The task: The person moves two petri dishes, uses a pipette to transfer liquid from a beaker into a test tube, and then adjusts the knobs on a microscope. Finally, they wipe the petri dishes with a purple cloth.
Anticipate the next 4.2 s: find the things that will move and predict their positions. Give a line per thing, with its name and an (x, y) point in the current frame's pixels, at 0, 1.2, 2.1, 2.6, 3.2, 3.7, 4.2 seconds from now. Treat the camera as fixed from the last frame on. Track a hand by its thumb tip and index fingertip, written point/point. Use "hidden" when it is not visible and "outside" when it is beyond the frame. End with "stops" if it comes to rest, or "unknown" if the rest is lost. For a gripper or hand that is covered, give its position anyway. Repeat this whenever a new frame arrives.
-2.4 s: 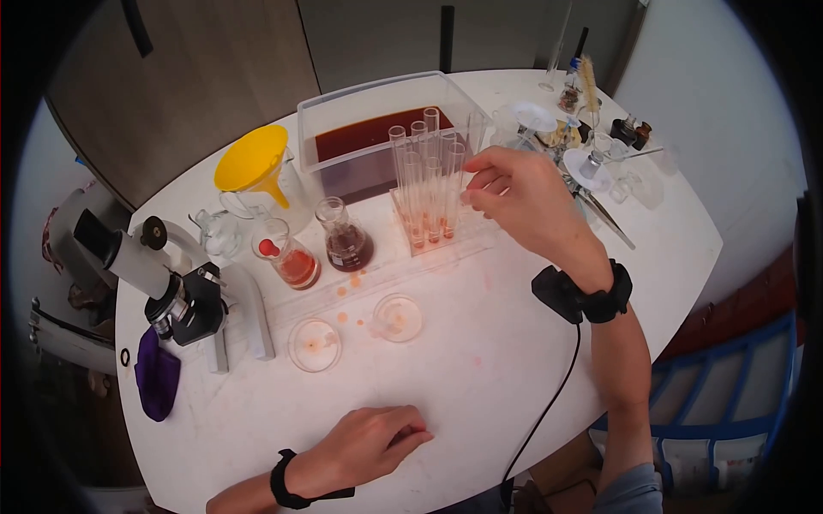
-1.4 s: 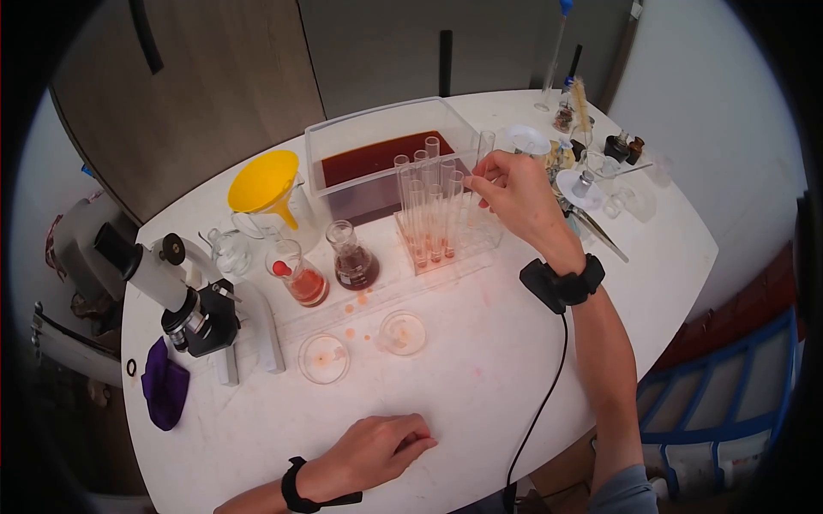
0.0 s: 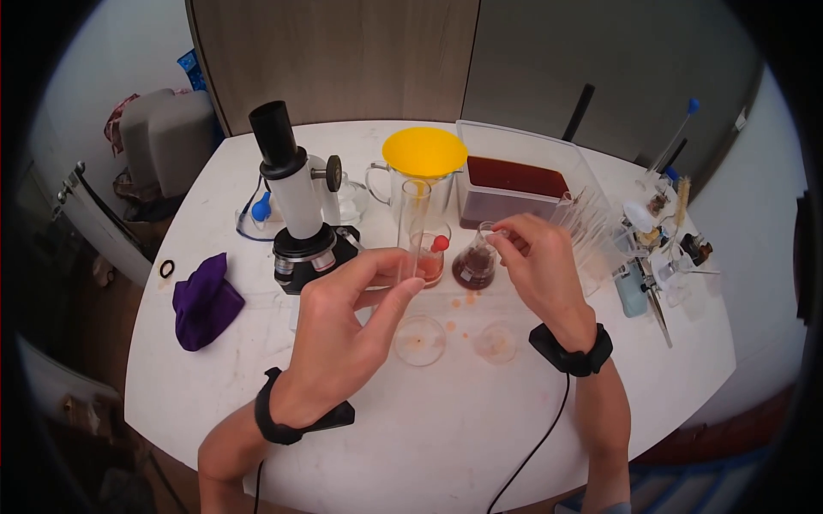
clear glass test tube: (411, 234) (432, 259) (434, 264) (441, 269) (454, 276) (451, 274) (448, 272)
clear plastic pipette: (486, 244) (491, 244) (493, 243) (557, 213) (567, 253) (569, 256) (594, 247)
left hand: (417, 285)/(413, 269) (426, 301)/(425, 275) (427, 305)/(426, 280) (428, 312)/(427, 289) (433, 321)/(432, 296) unknown
right hand: (494, 238)/(498, 228) (501, 233)/(503, 228) (500, 234)/(505, 230) (581, 211)/(581, 200) (629, 253)/(617, 233) (629, 253)/(618, 236) (651, 245)/(635, 230)

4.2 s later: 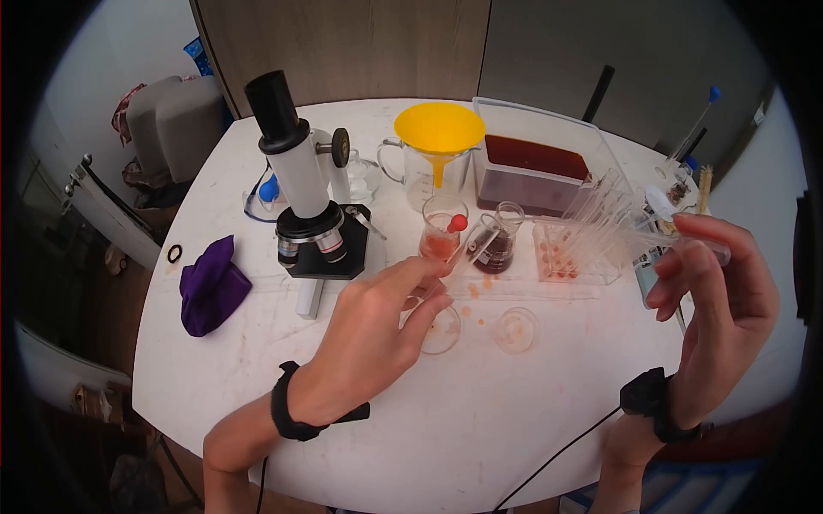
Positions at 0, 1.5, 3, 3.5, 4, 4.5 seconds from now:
clear glass test tube: (464, 254) (421, 213) (514, 238) (506, 245) (412, 213) (405, 206)
clear plastic pipette: (624, 233) (506, 229) (649, 204) (651, 213) (519, 220) hidden
left hand: (439, 300)/(441, 274) (415, 268)/(415, 238) (500, 277)/(494, 255) (490, 284)/(488, 261) (407, 268)/(405, 240) (394, 267)/(392, 237)
right hand: (688, 234)/(670, 216) (520, 212)/(524, 209) (676, 207)/(670, 185) (687, 210)/(676, 192) (537, 213)/(544, 195) (449, 230)/(457, 223)

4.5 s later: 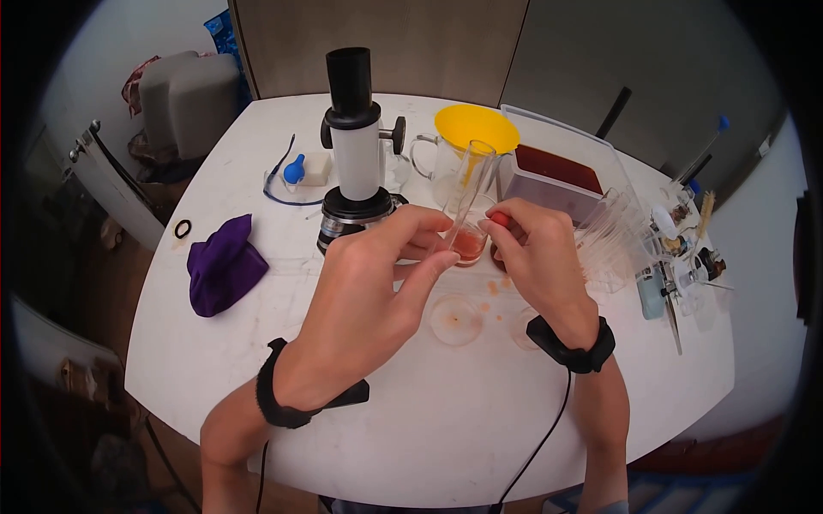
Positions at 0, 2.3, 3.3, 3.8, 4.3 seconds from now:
clear glass test tube: (463, 199) (469, 239) (459, 209) (461, 209) (464, 227)
glass dropper with red bulb: (486, 230) (593, 214) (574, 201) (483, 231) (533, 199)
left hand: (449, 256)/(446, 227) (446, 278)/(446, 255) (443, 259)/(442, 233) (444, 260)/(443, 234) (446, 267)/(445, 242)
right hand: (486, 228)/(494, 221) (641, 219)/(635, 193) (595, 208)/(597, 186) (493, 232)/(496, 223) (554, 204)/(555, 188)

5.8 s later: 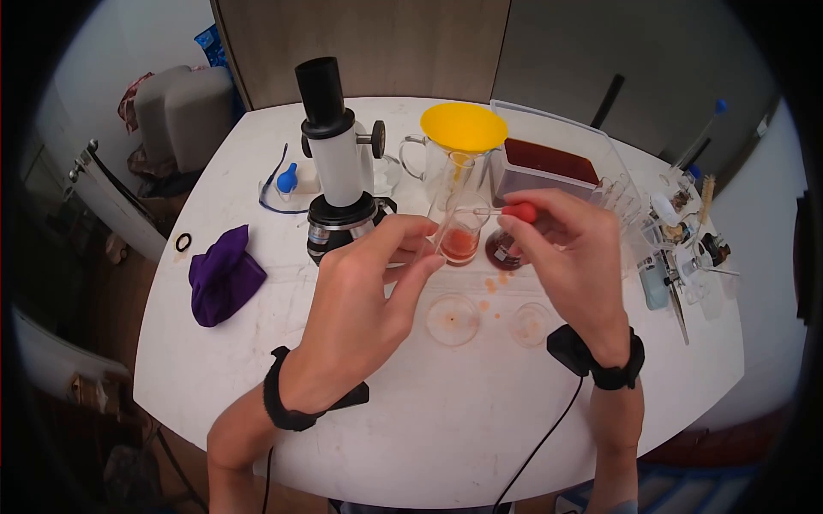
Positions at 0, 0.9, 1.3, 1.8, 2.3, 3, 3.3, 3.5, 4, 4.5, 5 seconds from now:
clear glass test tube: (445, 208) (608, 274) (685, 232) (647, 230) (639, 236) (627, 241) (640, 225) (627, 234) (607, 236) stops
glass dropper with red bulb: (492, 212) (473, 230) stops
left hand: (431, 261)/(430, 233) (483, 349)/(486, 327) (519, 436)/(500, 438) (515, 430)/(502, 435) (510, 430)/(502, 434) (518, 427)/(501, 434) (517, 428)/(501, 433) (518, 427)/(502, 434) (518, 429)/(501, 432) (447, 340)/(448, 312) (445, 338)/(449, 311)
right hand: (509, 226)/(511, 201) (604, 281)/(616, 278) (685, 232)/(687, 234) (658, 228)/(657, 228) (648, 240)/(651, 239) (626, 247)/(630, 247) (645, 228)/(647, 226) (634, 232)/(635, 229) (630, 274)/(634, 269) (544, 340)/(540, 318) (541, 344)/(543, 323)

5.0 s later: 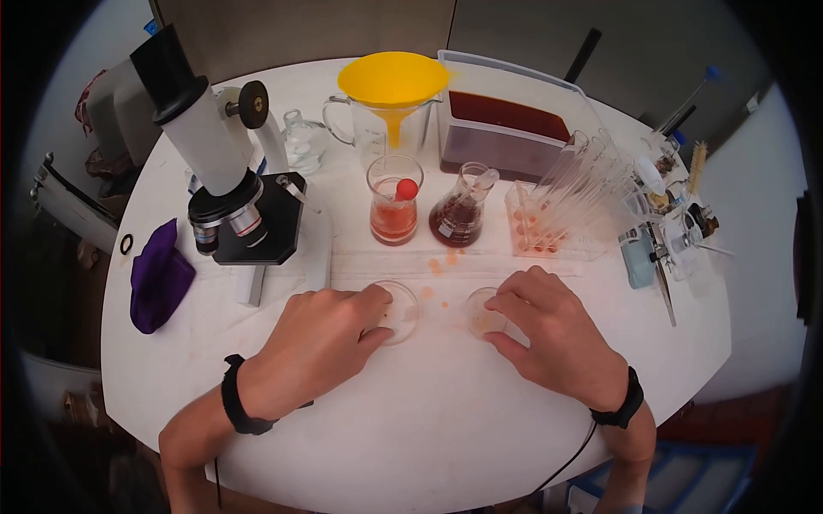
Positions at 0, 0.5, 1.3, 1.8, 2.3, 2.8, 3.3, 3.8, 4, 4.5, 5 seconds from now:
left hand: (380, 334)/(383, 303) (374, 322)/(377, 290) (367, 297)/(364, 272) (367, 354)/(364, 323) (367, 346)/(363, 313) (359, 352)/(356, 295) (352, 352)/(342, 310) (345, 356)/(333, 328) (350, 361)/(340, 341) (359, 357)/(342, 310) (366, 338)/(353, 310)
right hand: (498, 340)/(499, 316) (474, 347)/(476, 322) (413, 357)/(403, 329) (437, 357)/(423, 327) (440, 359)/(436, 322) (413, 376)/(424, 310) (410, 374)/(433, 318) (415, 383)/(440, 333) (409, 395)/(434, 351) (413, 415)/(437, 370) (403, 427)/(429, 386)

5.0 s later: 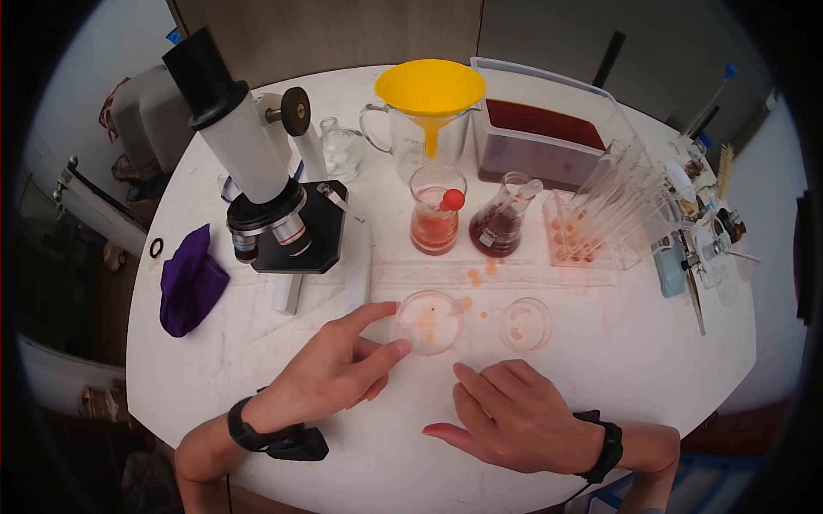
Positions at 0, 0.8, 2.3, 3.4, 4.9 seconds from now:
left hand: (408, 347)/(393, 319) (384, 340)/(393, 331) (376, 359)/(388, 346) (380, 360)/(387, 342) (482, 462)/(465, 461)
right hand: (439, 436)/(467, 395) (439, 427)/(482, 388) (436, 417)/(482, 389) (427, 433)/(472, 408) (639, 212)/(640, 206)

